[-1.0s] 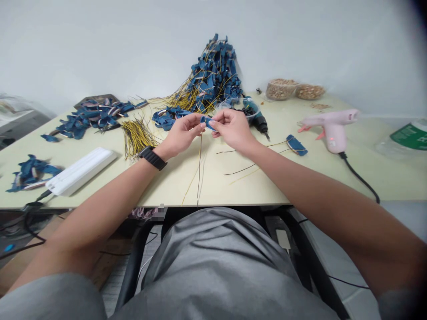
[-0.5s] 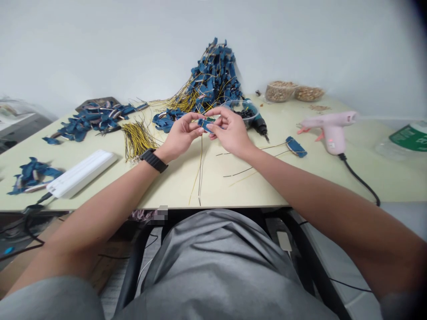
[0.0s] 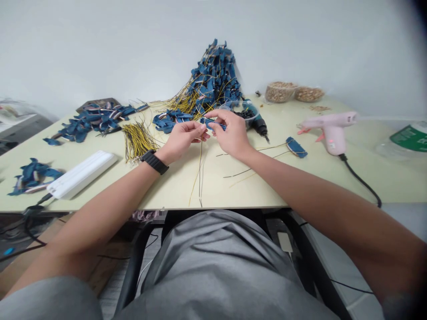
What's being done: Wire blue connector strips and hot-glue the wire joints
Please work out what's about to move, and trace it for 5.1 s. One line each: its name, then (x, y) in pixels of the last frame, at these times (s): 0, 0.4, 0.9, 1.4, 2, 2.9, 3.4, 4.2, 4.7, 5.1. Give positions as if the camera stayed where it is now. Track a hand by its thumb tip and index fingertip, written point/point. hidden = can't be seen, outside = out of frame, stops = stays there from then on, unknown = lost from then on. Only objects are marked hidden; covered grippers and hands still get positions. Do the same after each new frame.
left hand: (214, 122)/(204, 135) (210, 117)/(202, 133) (206, 120)/(200, 135) (206, 120)/(200, 135) (207, 121)/(200, 136) (206, 122)/(200, 137) (213, 118)/(202, 135) (211, 126)/(200, 132) (210, 125)/(205, 119) (212, 126)/(207, 120)

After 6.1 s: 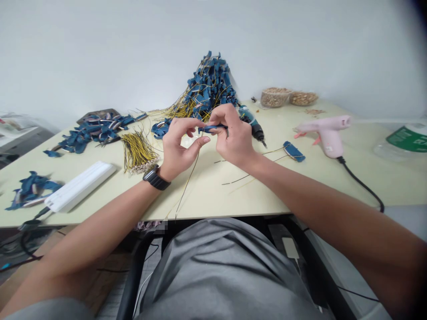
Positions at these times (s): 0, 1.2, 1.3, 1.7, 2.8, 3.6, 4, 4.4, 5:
blue connector strip with yellow and black wires: (212, 129) (206, 131) (205, 129) (202, 121) (199, 127) (203, 138) (205, 140) (207, 141) (208, 144)
pink hot glue gun: (328, 130) (328, 130) (328, 130) (328, 130) (328, 130) (274, 118) (248, 112) (242, 122) (242, 124)
long translucent glue stick: (386, 121) (386, 121) (386, 121) (386, 121) (386, 121) (348, 108) (325, 100) (315, 108) (313, 109)
left hand: (215, 140)/(205, 128) (212, 138)/(202, 125) (214, 132)/(200, 122) (210, 122)/(194, 116) (198, 117)/(191, 125) (206, 131)/(200, 133) (208, 134)/(200, 136) (210, 135)/(207, 136) (210, 140)/(210, 138)
right hand: (212, 128)/(205, 122) (199, 132)/(213, 120) (194, 131)/(211, 119) (189, 128)/(212, 113) (372, 163)/(387, 164) unknown

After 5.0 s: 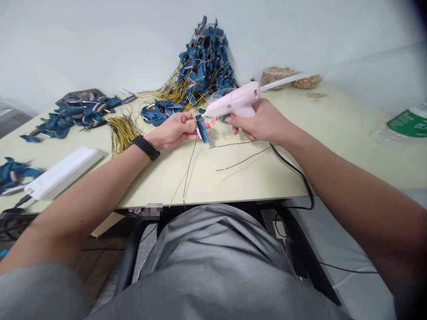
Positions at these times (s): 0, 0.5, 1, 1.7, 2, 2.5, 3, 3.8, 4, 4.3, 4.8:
blue connector strip with yellow and black wires: (202, 129) (203, 131) (203, 132) (203, 132) (199, 127) (204, 96) (187, 103) (196, 115) (208, 128) (220, 138) (227, 149)
pink hot glue gun: (238, 102) (237, 104) (237, 104) (237, 105) (243, 98) (233, 107) (228, 108) (226, 115) stops
long translucent glue stick: (322, 70) (319, 72) (318, 73) (319, 72) (331, 63) (383, 62) (375, 62) (340, 68) (332, 73) (317, 85) (330, 69)
left hand: (204, 124)/(203, 122) (204, 126)/(205, 123) (205, 126)/(206, 124) (205, 127)/(204, 125) (201, 123)/(197, 122) (206, 82)/(202, 82) (185, 94)/(176, 101) (199, 108)/(193, 109) (208, 118)/(207, 120) (222, 139)/(222, 134) (234, 148)/(230, 144)
right hand: (225, 122)/(230, 124) (227, 124)/(229, 124) (227, 126)/(235, 127) (224, 126)/(234, 127) (223, 119)/(235, 119) (219, 126)/(223, 128) (218, 126)/(224, 127) (218, 129)/(224, 133) (214, 126)/(219, 134) (217, 122)/(219, 134) (221, 123)/(230, 131)

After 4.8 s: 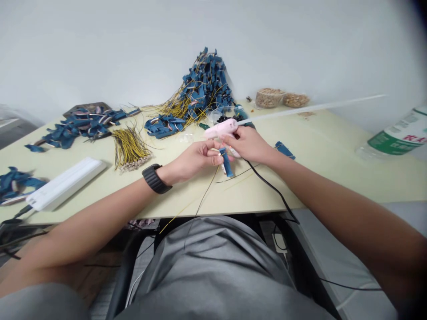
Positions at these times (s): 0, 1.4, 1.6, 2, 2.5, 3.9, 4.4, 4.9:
blue connector strip with yellow and black wires: (226, 163) (213, 159) (213, 156) (215, 153) (217, 154) stops
pink hot glue gun: (223, 131) (209, 135) (201, 129) stops
long translucent glue stick: (308, 108) (275, 122) (277, 120) (272, 113) (259, 110) (237, 105) (238, 104) (228, 107)
left hand: (233, 162)/(229, 157) (219, 156)/(215, 153) (220, 154)/(217, 152) (223, 152)/(219, 151) (223, 151)/(219, 150) stops
right hand: (221, 137)/(229, 145) (212, 131)/(220, 135) (226, 115)/(239, 130) (222, 114)/(244, 128) (221, 114)/(239, 125) (217, 125)/(227, 122) (209, 112)/(222, 125) (207, 113)/(221, 123)

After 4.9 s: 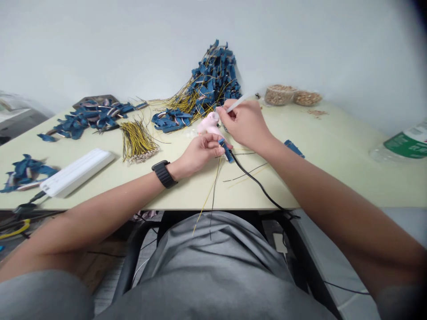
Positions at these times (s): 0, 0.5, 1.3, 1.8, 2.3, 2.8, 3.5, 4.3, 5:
blue connector strip with yellow and black wires: (227, 151) (226, 150) (226, 150) (226, 149) (226, 149) (226, 152) (211, 149) (205, 137) (201, 142)
pink hot glue gun: (211, 123) (211, 123) (211, 123) (211, 123) (211, 123) (210, 124) (212, 122) (247, 87) (237, 120)
long translucent glue stick: (238, 102) (238, 104) (237, 103) (237, 103) (233, 101) (258, 103) (241, 102) (336, 68) (317, 94)
left hand: (231, 151)/(224, 144) (232, 150)/(223, 144) (233, 151)/(224, 142) (233, 151)/(223, 142) (233, 151)/(223, 141) (233, 153)/(225, 144) (212, 144)/(209, 138) (209, 132)/(203, 127) (203, 136)/(200, 138)
right hand: (216, 108)/(230, 119) (218, 110)/(229, 122) (217, 112)/(226, 122) (217, 112)/(226, 122) (214, 108)/(224, 120) (213, 130)/(220, 138) (207, 135)/(211, 138) (229, 101)/(231, 109) (224, 135)/(228, 134)

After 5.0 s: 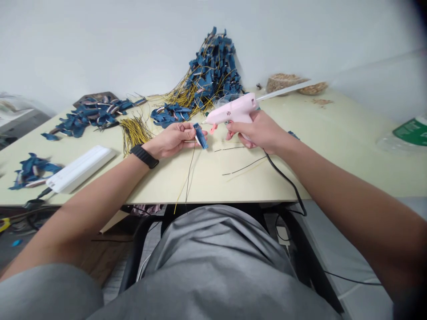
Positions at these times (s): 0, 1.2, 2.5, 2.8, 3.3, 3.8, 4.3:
long translucent glue stick: (320, 79) (311, 83) stops
right hand: (223, 128)/(227, 127) (224, 132)/(229, 133) (221, 133)/(233, 134) (216, 134)/(233, 132) (221, 133)/(234, 134) (219, 133)/(233, 133) (224, 132)/(232, 133)

